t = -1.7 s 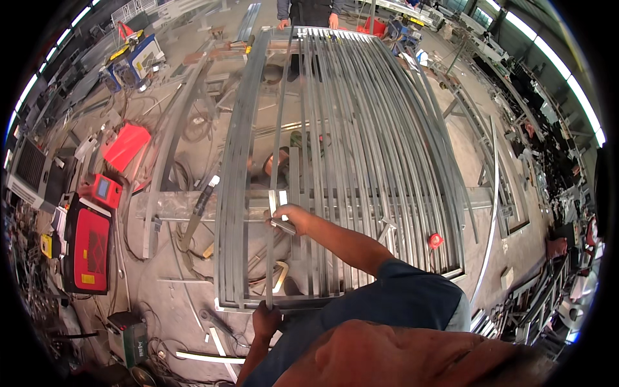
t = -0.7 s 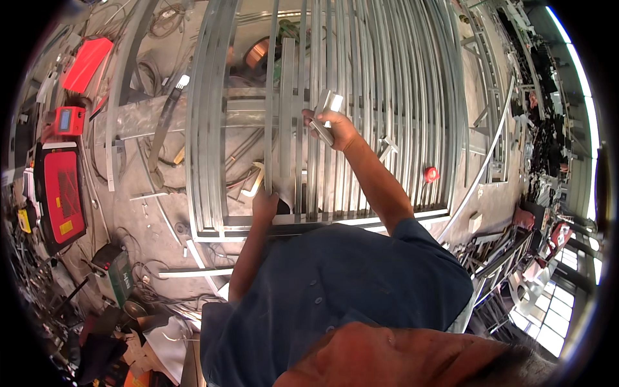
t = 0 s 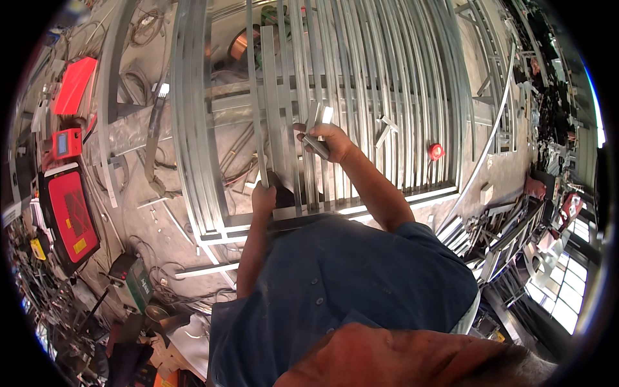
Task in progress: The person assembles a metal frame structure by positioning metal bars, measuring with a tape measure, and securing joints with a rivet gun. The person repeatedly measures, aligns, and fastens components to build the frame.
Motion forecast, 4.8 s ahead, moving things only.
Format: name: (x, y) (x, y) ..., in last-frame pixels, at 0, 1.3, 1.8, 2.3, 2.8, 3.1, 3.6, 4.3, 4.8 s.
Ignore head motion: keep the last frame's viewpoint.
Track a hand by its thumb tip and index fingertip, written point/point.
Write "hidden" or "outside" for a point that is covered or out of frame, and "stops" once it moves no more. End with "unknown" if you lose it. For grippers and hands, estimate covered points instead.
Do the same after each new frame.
bunch of short metal tube offcuts: (317, 132) (314, 197) (300, 251) (221, 296) (157, 312) (104, 289) (60, 200) (54, 118) (70, 27)
long thin square metal bar: (251, 62) (248, 80) (248, 80) (248, 80) hidden hidden hidden hidden hidden
left hand: (272, 185)/(271, 186) (275, 204)/(261, 193) (289, 262)/(283, 248) (224, 302)/(213, 290) (156, 317)/(153, 301) (103, 295)/(104, 280) (109, 254)/(112, 255) (57, 138)/(59, 135) (60, 115)/(60, 116)
right hand: (312, 130)/(300, 125) (313, 202)/(308, 203) (310, 256)/(297, 252) (235, 303)/(226, 294) (169, 320)/(168, 318) (112, 300)/(110, 297) (59, 213)/(61, 206) (51, 118)/(57, 110) (68, 25)/(73, 23)

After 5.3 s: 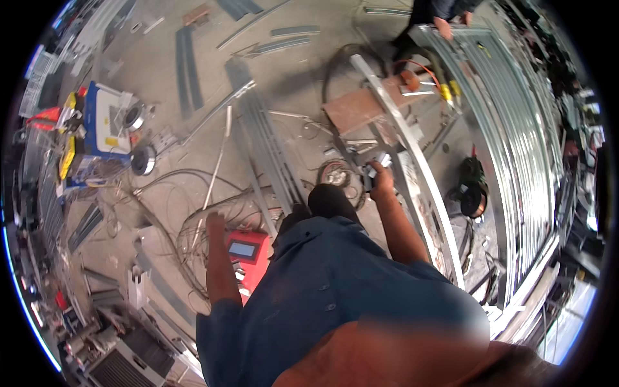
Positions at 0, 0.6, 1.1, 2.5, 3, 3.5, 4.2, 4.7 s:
bunch of short metal tube offcuts: (375, 167) (365, 126) (299, 101) (221, 124) (221, 122) (318, 104) (328, 109) (218, 86)
short wide rectangular metal tube: hidden (344, 101) (344, 101) (344, 101) (344, 101) (344, 101) (342, 96) (242, 64)
left hand: (222, 215)/(220, 214) (275, 100)/(272, 98) (196, 127)/(193, 126) (199, 124)/(197, 125) (186, 135)/(186, 138) (267, 109)/(274, 100) (285, 112)/(289, 108) (225, 75)/(234, 81)
right hand: (371, 160)/(370, 162) (352, 122)/(360, 126) (290, 102)/(298, 104) (221, 128)/(224, 117) (219, 123)/(227, 118) (314, 106)/(323, 105) (325, 106)/(332, 108) (213, 91)/(221, 83)

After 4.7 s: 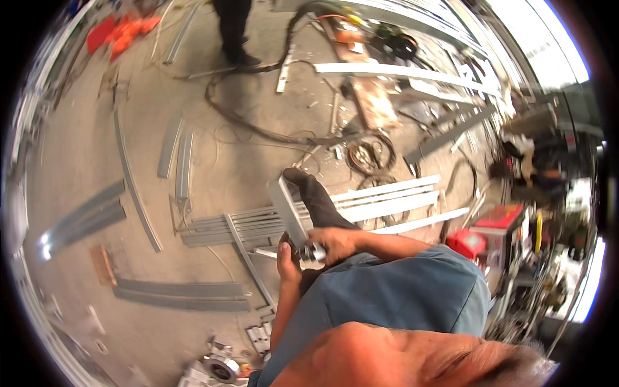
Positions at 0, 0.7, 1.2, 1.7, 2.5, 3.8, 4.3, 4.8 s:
bunch of short metal tube offcuts: (312, 253) (443, 212) (506, 184) (515, 191) (535, 158) (521, 91) (506, 67) (492, 41)
short wide rectangular metal tube: (288, 213) (401, 185) (498, 136) (514, 130) (531, 126) (515, 79) (473, 42) (448, 38)
left hand: (286, 242)/(293, 232) (413, 189)/(405, 184) (493, 139)/(497, 125) (517, 133)/(509, 128) (531, 126)/(528, 126) (518, 84)/(513, 81) (478, 44)/(473, 43) (451, 40)/(448, 41)
right hand: (323, 261)/(306, 249) (445, 226)/(436, 212) (506, 181)/(499, 177) (515, 186)/(511, 187) (535, 155)/(532, 155) (522, 93)/(519, 90) (507, 69)/(504, 67) (492, 42)/(490, 41)

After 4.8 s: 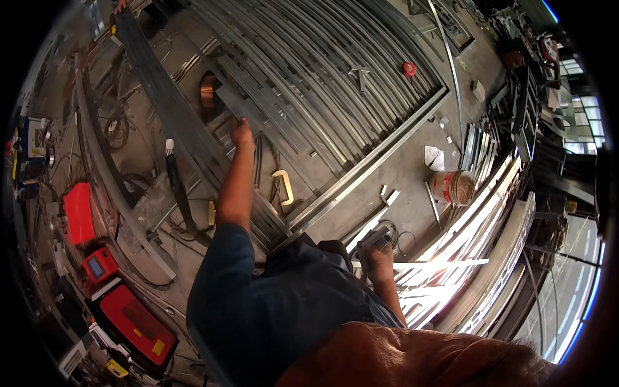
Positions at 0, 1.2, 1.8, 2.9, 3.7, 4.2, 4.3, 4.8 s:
bunch of short metal tube offcuts: (373, 244) (318, 112) (299, 111) (311, 131) (337, 145) (404, 118) (419, 107) (440, 57)
left hand: (243, 118)/(236, 115) (251, 127)/(239, 126) (250, 128)/(235, 129) (235, 126)/(231, 128) (330, 148)/(327, 141) (370, 139)/(367, 133) (381, 134)/(377, 130) (414, 113)/(404, 111)
right hand: (366, 246)/(367, 238) (314, 113)/(310, 114) (292, 113)/(289, 113) (303, 135)/(302, 136) (331, 157)/(329, 152) (405, 110)/(393, 104) (419, 99)/(408, 93) (440, 62)/(441, 57)

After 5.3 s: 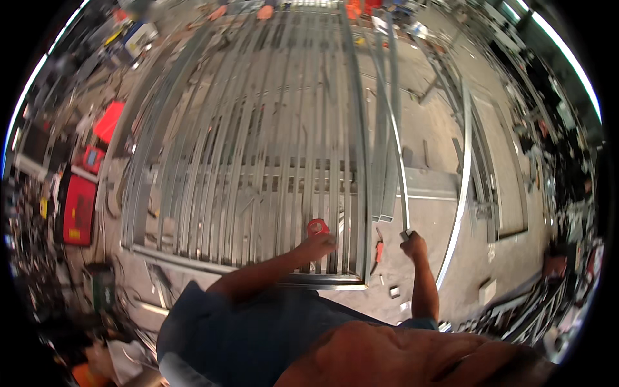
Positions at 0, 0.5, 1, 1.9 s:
bunch of short metal tube offcuts: (406, 236) (330, 221) (227, 188) (144, 176)
long thin square metal bar: (392, 121) (311, 113) (184, 163) (113, 161)
left hand: (335, 247)/(335, 243) (294, 208)/(288, 210) (169, 296)/(167, 293) (139, 297)/(136, 293)
right hand: (402, 243)/(408, 236) (319, 218)/(320, 209) (219, 172)/(221, 173) (136, 171)/(138, 170)

